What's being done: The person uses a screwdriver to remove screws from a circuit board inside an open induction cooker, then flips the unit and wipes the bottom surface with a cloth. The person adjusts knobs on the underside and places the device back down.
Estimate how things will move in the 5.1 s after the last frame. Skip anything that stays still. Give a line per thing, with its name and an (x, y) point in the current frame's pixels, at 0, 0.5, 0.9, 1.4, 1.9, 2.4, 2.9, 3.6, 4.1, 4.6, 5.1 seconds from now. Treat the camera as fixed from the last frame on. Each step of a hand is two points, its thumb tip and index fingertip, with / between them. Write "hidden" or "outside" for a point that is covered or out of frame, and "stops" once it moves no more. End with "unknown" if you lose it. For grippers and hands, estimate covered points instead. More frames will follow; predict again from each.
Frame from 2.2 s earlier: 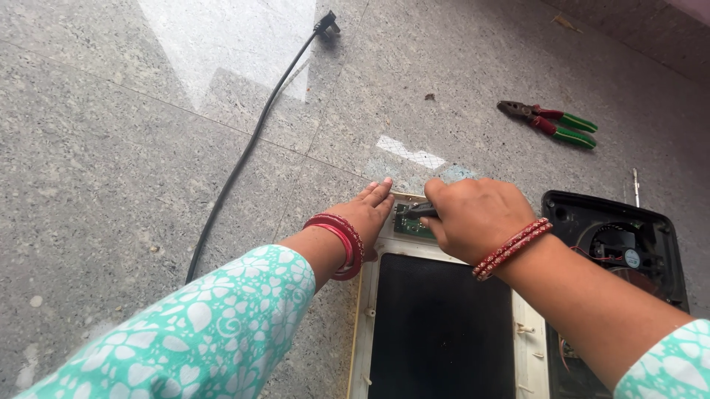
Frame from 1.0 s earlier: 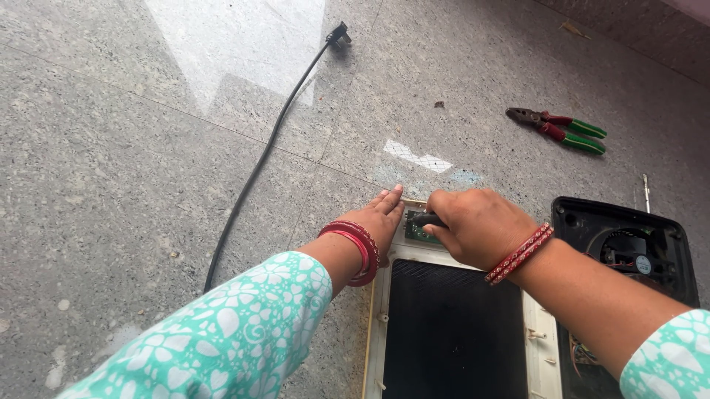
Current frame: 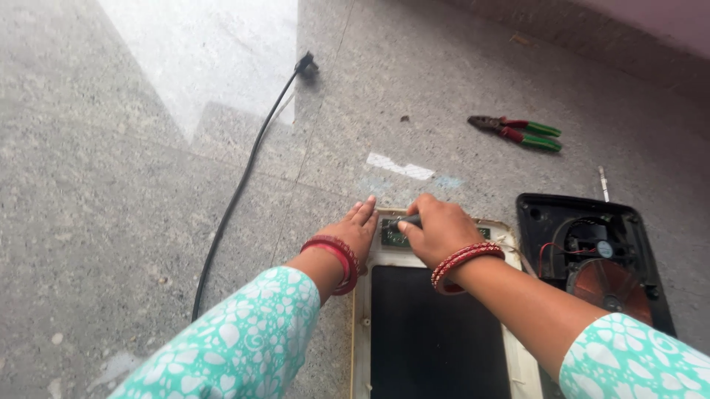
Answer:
black-handled screwdriver: (409, 222) (529, 201) (532, 207) (562, 217) (537, 251) (517, 247) (511, 244) (508, 245) stops
left hand: (355, 274)/(377, 211) (373, 266)/(391, 208) (429, 255)/(439, 223) (455, 269)/(464, 239) (451, 266)/(453, 254) (444, 275)/(444, 256) (446, 275)/(442, 263) stops
right hand: (401, 226)/(415, 214) (524, 210)/(516, 191) (531, 216)/(524, 198) (559, 224)/(550, 206) (545, 260)/(534, 243) (523, 257)/(518, 241) (516, 254)/(513, 239) (513, 252)/(510, 237) (498, 244)/(521, 230) (512, 248)/(527, 227) (512, 255)/(518, 227)

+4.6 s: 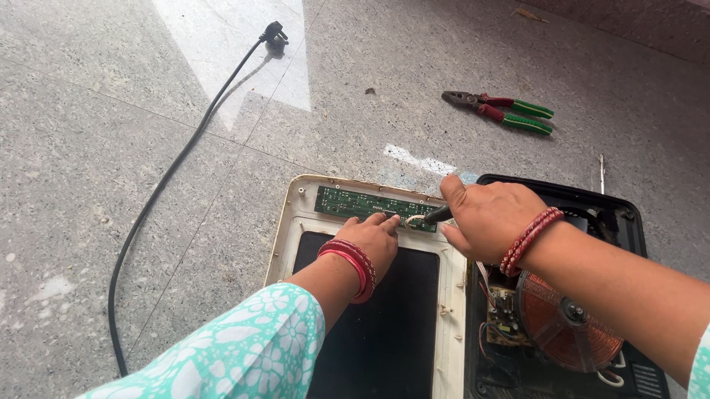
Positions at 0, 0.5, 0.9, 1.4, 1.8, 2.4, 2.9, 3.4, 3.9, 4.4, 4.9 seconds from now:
left hand: (380, 254)/(388, 238) (380, 253)/(387, 241) (380, 252)/(387, 240) (376, 254)/(385, 243) (373, 262)/(385, 244) (369, 265)/(383, 250) stops
right hand: (443, 225)/(465, 204) (443, 232)/(457, 203) (435, 231)/(456, 198) (438, 231)/(451, 205) (439, 233)/(457, 219) (441, 235)/(450, 208) (436, 234)/(462, 221) (443, 239)/(458, 223) (431, 231)/(459, 225) (457, 229)/(451, 218) (439, 238)/(455, 224)

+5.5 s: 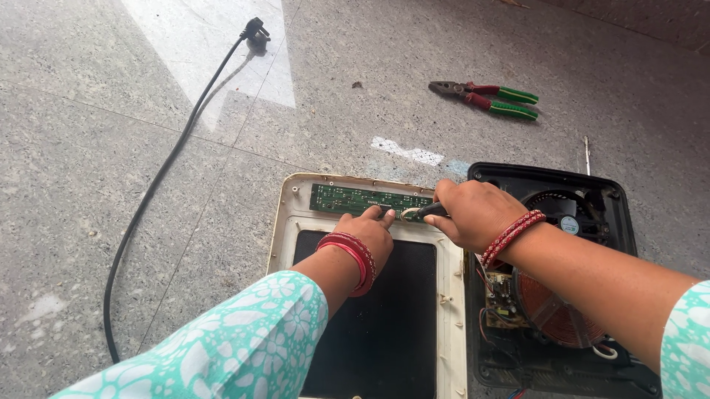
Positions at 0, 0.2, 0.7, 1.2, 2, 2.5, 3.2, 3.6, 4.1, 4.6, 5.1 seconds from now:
black-handled screwdriver: (434, 209) (433, 208) (433, 208) (432, 208) (431, 209) (482, 185) (457, 198) (450, 193) (449, 195) (452, 189) (447, 186)
left hand: (367, 261)/(379, 243) (369, 259)/(380, 243) (369, 261)/(380, 245) (369, 262)/(380, 245) (369, 262)/(380, 246) (381, 241)/(391, 232) (386, 248)/(411, 209) (385, 256)/(411, 209) stops
right hand: (427, 219)/(451, 210) (426, 219)/(452, 212) (424, 217)/(447, 208) (420, 217)/(446, 205) (420, 219)/(452, 209) (479, 196)/(482, 177) (459, 208)/(457, 191) (452, 203)/(455, 190) (452, 205)/(456, 193) (440, 195)/(467, 191) (442, 196)/(460, 170)

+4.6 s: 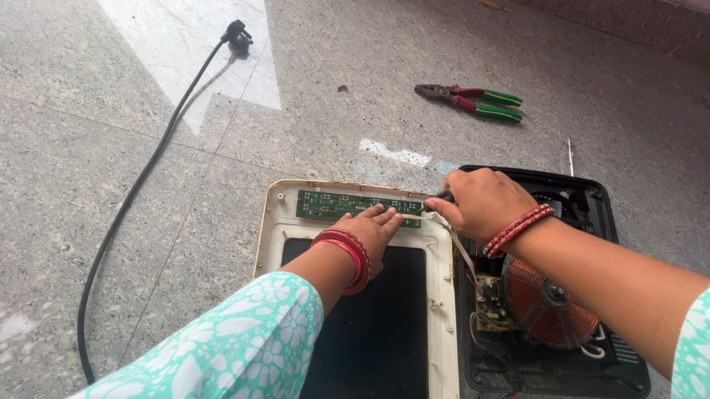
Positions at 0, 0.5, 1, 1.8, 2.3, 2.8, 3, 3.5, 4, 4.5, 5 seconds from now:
left hand: (373, 266)/(399, 218) (371, 267)/(398, 219) (372, 265)/(399, 217) (370, 266)/(398, 218) (372, 265)/(400, 218) (372, 266)/(400, 217) (372, 268)/(399, 216) (371, 269)/(398, 216) (383, 283)/(396, 214) (384, 285)/(396, 214) (376, 286)/(395, 217)
right hand: (429, 204)/(456, 199) (432, 205)/(449, 179) (447, 208)/(459, 178) (432, 200)/(462, 183) (421, 205)/(444, 194) (433, 210)/(447, 197) (430, 205)/(445, 195) (439, 220)/(451, 203) (428, 207)/(442, 199) (430, 207)/(442, 198) (434, 211)/(444, 199)

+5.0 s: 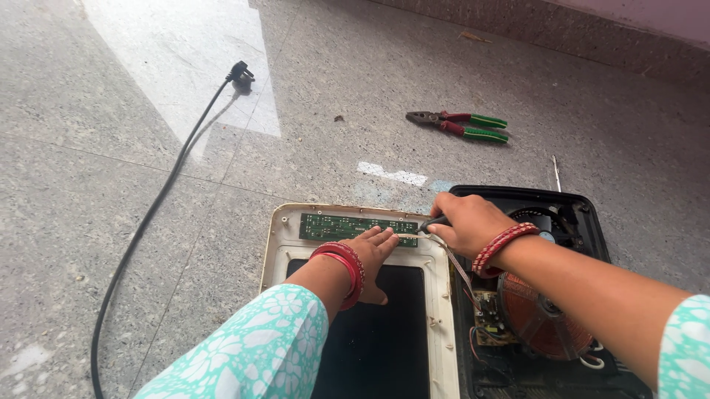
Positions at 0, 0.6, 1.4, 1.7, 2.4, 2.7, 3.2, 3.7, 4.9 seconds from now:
black-handled screwdriver: (437, 222) (400, 207) (389, 210) (387, 209) stops
left hand: (379, 302)/(394, 235) (337, 263)/(346, 235) (332, 269)/(346, 243) stops
right hand: (429, 227)/(438, 215) (400, 218)/(399, 200) (391, 219)/(390, 204) (390, 219)/(390, 205) (383, 218)/(390, 204) (381, 217)/(391, 206) (380, 217)/(392, 207) (374, 221)/(398, 211) (372, 216)/(404, 208)

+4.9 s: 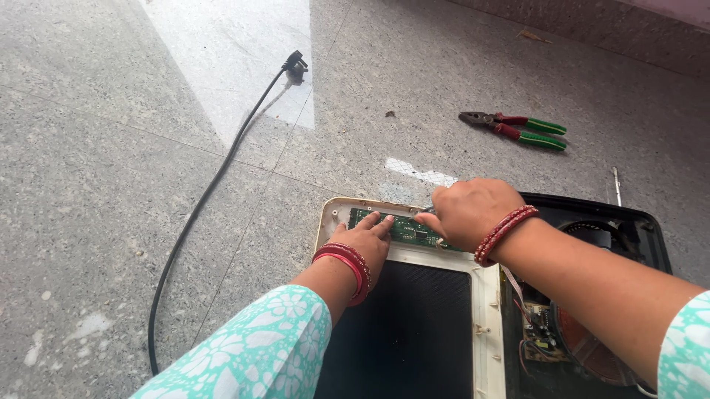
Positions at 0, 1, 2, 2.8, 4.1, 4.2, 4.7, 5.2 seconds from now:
left hand: (366, 269)/(385, 236) (370, 269)/(389, 237) (378, 222)/(387, 195) (375, 223)/(386, 201) (377, 220)/(387, 203) (378, 219)/(388, 202) (376, 221)/(387, 202) (375, 225)/(387, 201)
right hand: (420, 217)/(453, 212) (429, 220)/(437, 196) (439, 214)/(433, 203) (444, 215)/(445, 214) (433, 240)/(438, 214) (437, 236)/(436, 216) (426, 228)/(443, 219) (433, 229)/(446, 219)

